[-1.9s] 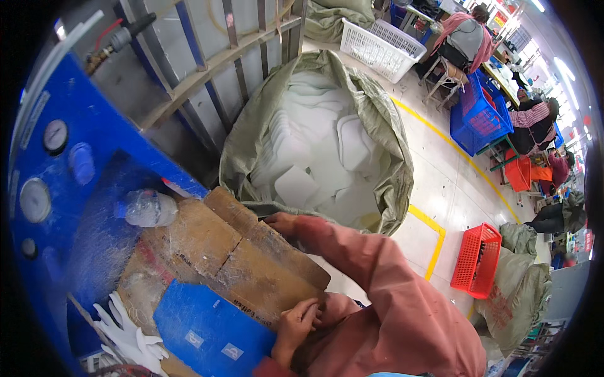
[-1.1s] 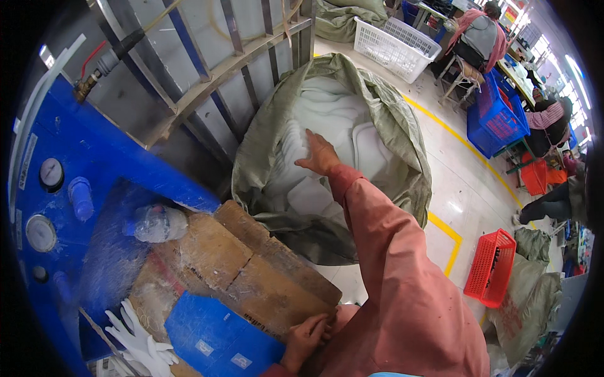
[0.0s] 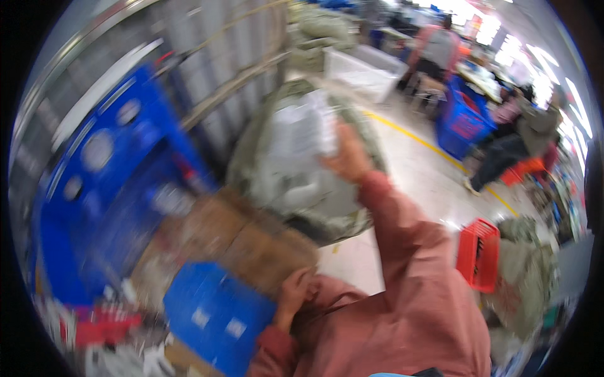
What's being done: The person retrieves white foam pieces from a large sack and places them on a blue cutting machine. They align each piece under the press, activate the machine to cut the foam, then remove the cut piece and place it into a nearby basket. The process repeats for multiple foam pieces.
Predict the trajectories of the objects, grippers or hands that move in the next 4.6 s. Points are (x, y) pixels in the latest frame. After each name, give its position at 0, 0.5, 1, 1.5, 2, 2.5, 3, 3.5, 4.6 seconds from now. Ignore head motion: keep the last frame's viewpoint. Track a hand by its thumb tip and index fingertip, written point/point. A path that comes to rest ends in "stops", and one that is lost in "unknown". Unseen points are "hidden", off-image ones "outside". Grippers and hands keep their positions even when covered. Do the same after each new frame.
stack of white foam pieces: (302, 127) (228, 222) (223, 218) stops
left hand: (308, 275)/(310, 270) (310, 275)/(313, 270) (307, 272)/(309, 271) (304, 282)/(305, 268) (337, 312)/(347, 296) (341, 310)/(346, 298) (311, 291)/(311, 277) (351, 287)/(354, 277) (357, 276)/(361, 270)
right hand: (320, 155)/(334, 118) (245, 195)/(243, 190) (247, 188)/(251, 169) outside/(288, 374) outside outside (305, 248)/(289, 243) (357, 128)/(358, 126) (355, 144)/(345, 137)

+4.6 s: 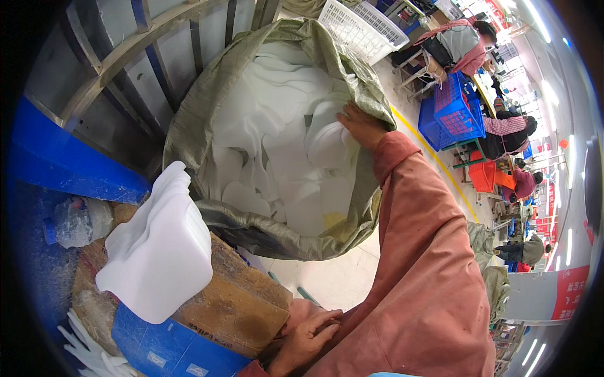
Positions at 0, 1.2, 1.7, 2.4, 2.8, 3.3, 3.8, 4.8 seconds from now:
stack of white foam pieces: (328, 139) (333, 144) (351, 169) (317, 274) (267, 331) (232, 343) (222, 350) (206, 273)
left hand: (337, 328)/(340, 314) (341, 330)/(344, 314) (346, 340)/(350, 325) (285, 343)/(242, 315) (284, 357)/(273, 341) outside/(236, 371) outside/(191, 345) (145, 352)/(127, 330)
right hand: (349, 126)/(337, 112) (359, 142)/(343, 125) (375, 158)/(366, 151) (350, 304)/(341, 263) (325, 344)/(307, 301) (292, 325)/(286, 300) (272, 374)/(256, 344) (246, 293)/(230, 258)

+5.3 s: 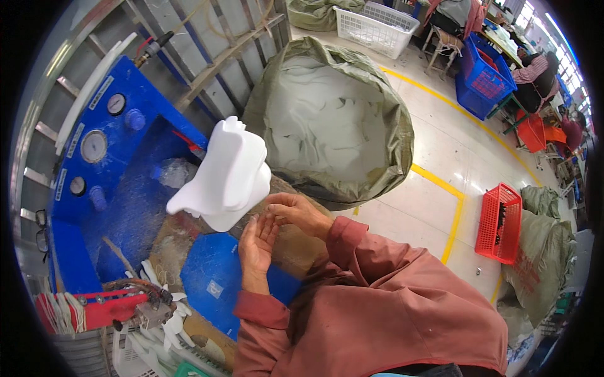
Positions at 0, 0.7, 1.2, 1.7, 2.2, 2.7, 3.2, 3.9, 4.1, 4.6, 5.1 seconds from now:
stack of white foam pieces: hidden hidden (283, 103) (275, 101) (281, 107) (333, 120) (318, 222) (306, 249) (300, 247) (298, 253) (311, 273)
left hand: (252, 220)/(259, 213) (274, 218)/(284, 214) (318, 232)/(320, 229) (319, 234)/(320, 231) (317, 230)/(321, 229) (317, 218)/(318, 213) (328, 266)/(319, 243) (326, 292)/(308, 258) (323, 290)/(305, 255) (303, 283)/(291, 255) (302, 286)/(293, 263)
right hand: (270, 207)/(265, 202) (323, 157)/(321, 156) (284, 105)/(293, 95) (273, 113)/(282, 102) (283, 116)/(292, 110) (352, 121)/(350, 112) (349, 221)/(334, 202) (327, 206)/(314, 194) (325, 209)/(313, 191) (357, 210)/(370, 219) (389, 253)/(369, 249)

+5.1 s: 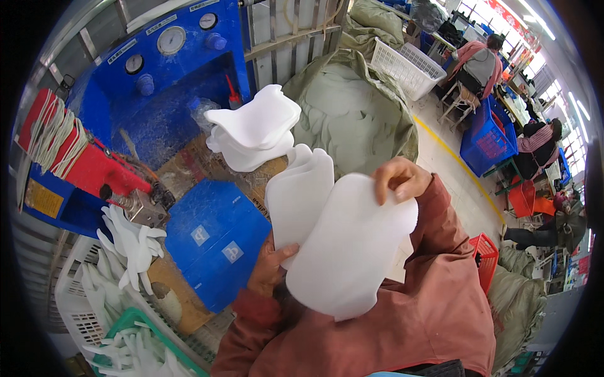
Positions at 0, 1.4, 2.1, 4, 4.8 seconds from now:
stack of white foam pieces: (319, 221) (304, 227) (273, 168) (254, 122) (254, 122)
left hand: (297, 246)/(293, 223) (283, 241)/(284, 223) (264, 196)/(264, 178) (319, 205)/(320, 208) (318, 209)/(320, 211)
right hand: (400, 201)/(380, 202) (307, 205)/(299, 204) (335, 226)/(326, 200) (342, 195)/(342, 193) (317, 174)/(320, 173)

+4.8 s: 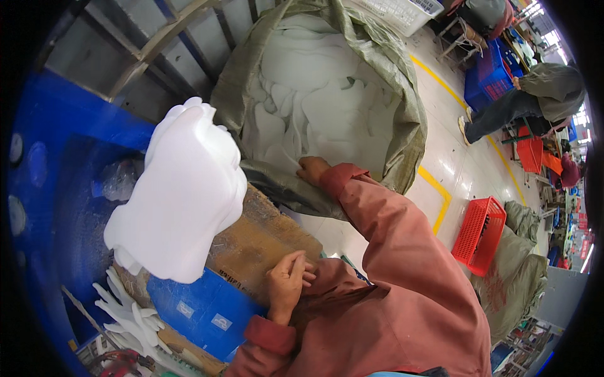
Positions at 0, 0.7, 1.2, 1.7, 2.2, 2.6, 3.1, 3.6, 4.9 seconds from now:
single wide white foam piece: (297, 158) (291, 253) (227, 341) (228, 348) (213, 360) (199, 347) (193, 361) (185, 363) (181, 339)
left hand: (301, 257)/(305, 253) (316, 311)/(318, 286) (245, 363)/(236, 350) (226, 376)/(200, 369) outside/(193, 370) (195, 366)/(193, 361) (185, 376)/(175, 369) outside/(170, 373) (169, 359)/(161, 350)
right hand: (297, 172)/(301, 168) (333, 296)/(325, 281) (281, 373)/(249, 361) (238, 354)/(228, 346) (206, 350)/(202, 343) (194, 341)/(194, 335) (185, 348)/(177, 334) (181, 354)/(169, 342) (176, 322)/(164, 303)

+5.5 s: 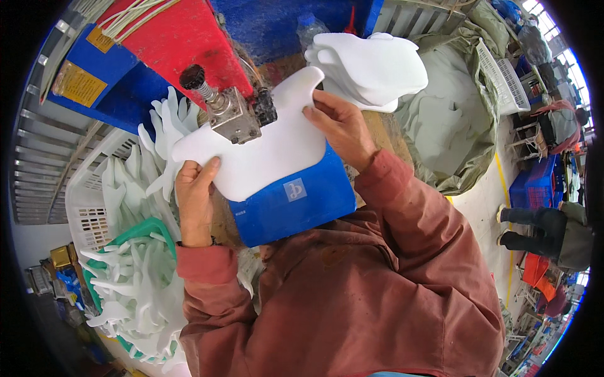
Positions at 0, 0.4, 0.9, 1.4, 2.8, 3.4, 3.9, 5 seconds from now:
single wide white foam piece: (264, 148) (262, 158) (286, 155) (309, 162) (309, 201) (305, 203) (301, 198) (295, 213)
narrow curved white foam strip: hidden hidden hidden hidden (178, 164) (161, 164) (304, 230) (300, 189)
left hand: (213, 162)/(212, 152) (213, 171)/(209, 152) (236, 167)/(233, 150) (260, 168)/(255, 158) (195, 207)/(184, 198) (156, 207)/(144, 192) (278, 241)/(273, 220) (255, 204)/(251, 195)
right hand: (306, 111)/(301, 98) (310, 126)/(301, 112) (338, 128)/(328, 114) (363, 136)/(354, 121) (356, 178)/(354, 172) (337, 203)/(328, 190) (326, 247)/(303, 222) (304, 209)/(288, 195)

